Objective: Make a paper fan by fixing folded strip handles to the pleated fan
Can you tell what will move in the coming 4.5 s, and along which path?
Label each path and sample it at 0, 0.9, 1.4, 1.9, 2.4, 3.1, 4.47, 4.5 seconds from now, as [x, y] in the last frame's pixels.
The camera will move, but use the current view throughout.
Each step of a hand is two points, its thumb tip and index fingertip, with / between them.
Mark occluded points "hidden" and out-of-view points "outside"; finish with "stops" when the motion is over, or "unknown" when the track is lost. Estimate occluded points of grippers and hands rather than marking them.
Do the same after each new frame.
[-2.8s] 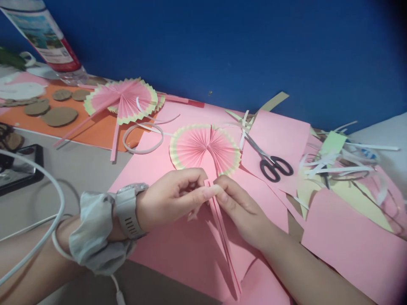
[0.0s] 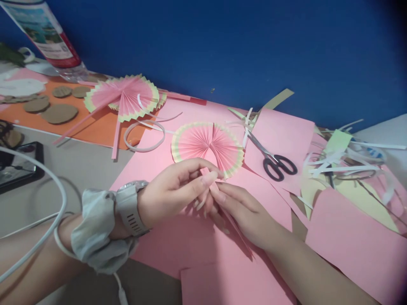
folded pink paper strip: [227, 213] [229, 225] [223, 233] [236, 240] [225, 218] [225, 213] [222, 209] [222, 208]
left hand: [219, 175]/[220, 183] [223, 179]/[206, 187] [218, 182]/[201, 193] [218, 182]/[202, 195] [211, 170]/[195, 188] [220, 179]/[204, 195] [218, 174]/[194, 188] [218, 174]/[195, 188]
right hand: [210, 187]/[205, 215] [212, 188]/[220, 209] [209, 193]/[218, 213] [209, 196]/[220, 215] [207, 196]/[221, 213] [209, 190]/[210, 214] [209, 192]/[218, 219] [210, 192]/[219, 219]

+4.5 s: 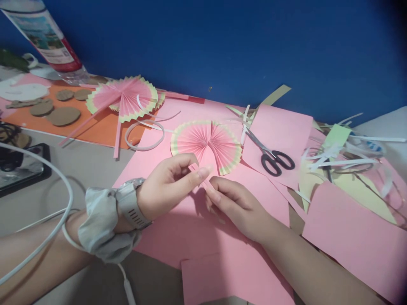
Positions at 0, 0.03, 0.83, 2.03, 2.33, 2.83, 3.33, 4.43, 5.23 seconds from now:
folded pink paper strip: [218, 202] [218, 201] [221, 207] [223, 214] [225, 215] [226, 214] [227, 211] [215, 194] [210, 192]
left hand: [214, 169]/[192, 183] [213, 169]/[193, 182] [215, 171]/[208, 183] [212, 170]/[196, 188] [213, 173]/[196, 187] [215, 174]/[198, 193] [212, 181]/[199, 202] [208, 163]/[197, 185] [210, 163]/[193, 181]
right hand: [206, 186]/[215, 211] [207, 186]/[216, 211] [208, 184]/[206, 207] [206, 188]/[217, 212] [206, 188]/[218, 213] [205, 190]/[219, 213] [207, 195]/[212, 215] [206, 186]/[203, 212] [203, 188]/[196, 204]

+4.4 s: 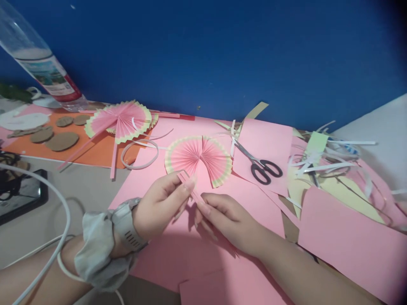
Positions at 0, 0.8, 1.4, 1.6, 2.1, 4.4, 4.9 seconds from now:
folded pink paper strip: [207, 209] [202, 208] [193, 198] [193, 195] [192, 193] [192, 183] [197, 184]
left hand: [198, 179]/[190, 201] [200, 179]/[186, 197] [184, 166]/[178, 184] [187, 166]/[179, 184] [184, 165]/[177, 185] [198, 178]/[195, 188] [202, 180]/[203, 205]
right hand: [198, 201]/[198, 228] [195, 204]/[190, 220] [191, 212]/[178, 212] [189, 211]/[184, 217] [195, 201]/[179, 213] unknown

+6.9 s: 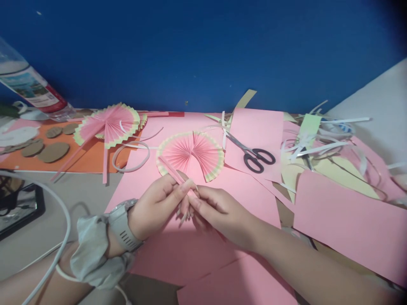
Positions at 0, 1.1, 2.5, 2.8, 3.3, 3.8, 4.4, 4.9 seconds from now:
left hand: [197, 181]/[190, 204] [194, 181]/[185, 199] [202, 187]/[192, 202] [195, 181]/[185, 218] [201, 190]/[192, 207] [196, 183]/[186, 215] [195, 184]/[189, 198] [195, 185]/[186, 206]
right hand: [189, 195]/[186, 215] [193, 196]/[193, 221] [186, 205]/[189, 213] [189, 196]/[198, 209] [193, 191]/[195, 208] [191, 191]/[195, 208] [192, 192]/[201, 210] [193, 194]/[204, 211]

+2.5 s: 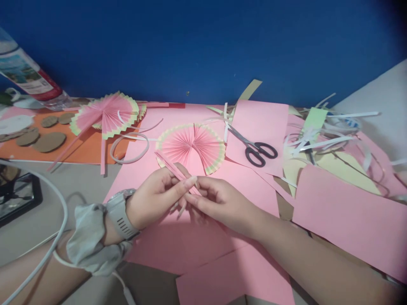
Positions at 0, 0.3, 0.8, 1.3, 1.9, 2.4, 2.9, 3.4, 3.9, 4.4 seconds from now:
left hand: [202, 178]/[191, 194] [194, 173]/[184, 209] [201, 181]/[191, 198] [196, 174]/[185, 207] [195, 176]/[188, 190] [195, 176]/[185, 198] [191, 167]/[174, 202] [176, 163]/[184, 165] [180, 158]/[174, 175] [179, 159]/[173, 176]
right hand: [185, 197]/[188, 205] [188, 188]/[197, 201] [192, 183]/[195, 199] [191, 182]/[195, 199] [192, 184]/[200, 201] [193, 185]/[203, 203] stops

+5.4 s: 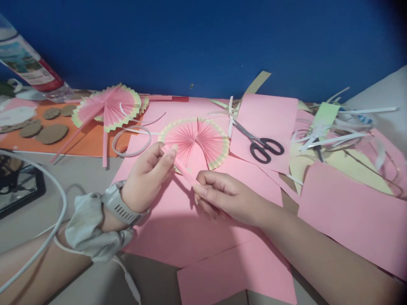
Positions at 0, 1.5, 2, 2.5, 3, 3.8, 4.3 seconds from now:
folded pink paper strip: [193, 181] [198, 184] [188, 175] [188, 175] [190, 178] [182, 169] [181, 166]
left hand: [179, 147]/[168, 164] [162, 135]/[154, 162] [193, 163]/[180, 198] [191, 160]/[175, 198] [201, 173]/[189, 195] [192, 168]/[184, 195] [193, 167]/[184, 194]
right hand: [194, 186]/[207, 201] [204, 188]/[223, 197] [195, 182]/[206, 199] [196, 180]/[202, 202] [192, 190]/[199, 205] [192, 180]/[191, 201] [193, 181]/[188, 201]

